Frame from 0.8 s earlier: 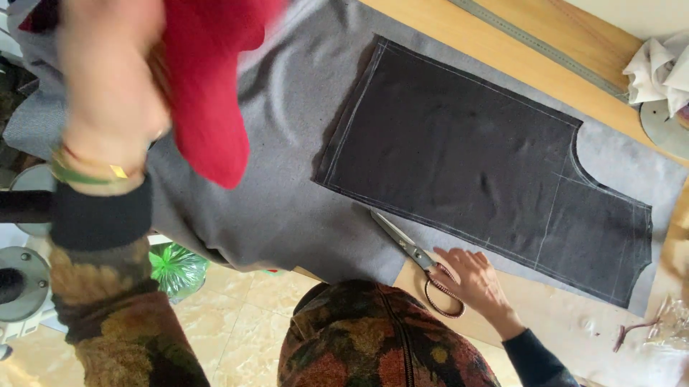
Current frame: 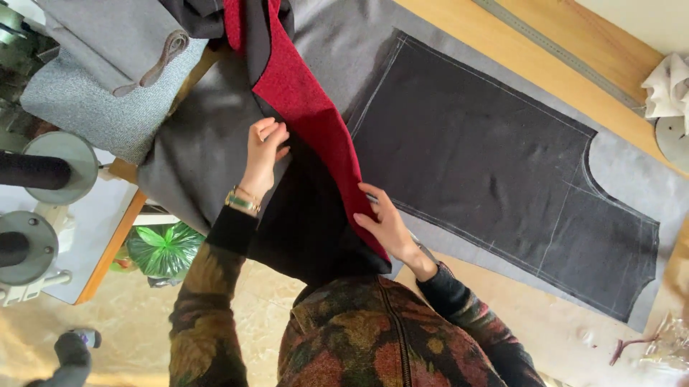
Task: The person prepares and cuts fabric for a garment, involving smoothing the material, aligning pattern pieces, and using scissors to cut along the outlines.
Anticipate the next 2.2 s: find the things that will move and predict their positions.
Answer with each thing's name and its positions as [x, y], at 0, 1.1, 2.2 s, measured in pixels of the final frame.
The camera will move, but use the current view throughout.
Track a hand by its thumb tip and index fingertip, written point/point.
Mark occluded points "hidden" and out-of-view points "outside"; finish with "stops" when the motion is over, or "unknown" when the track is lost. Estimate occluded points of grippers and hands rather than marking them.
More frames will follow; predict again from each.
red and black fleece fabric piece: [314, 156] [288, 243] [378, 280]
left hand: [286, 126]/[274, 122] [233, 298]/[250, 260] [272, 318]/[256, 286]
right hand: [354, 219]/[358, 186] [338, 241]/[332, 208] [522, 308]/[483, 288]

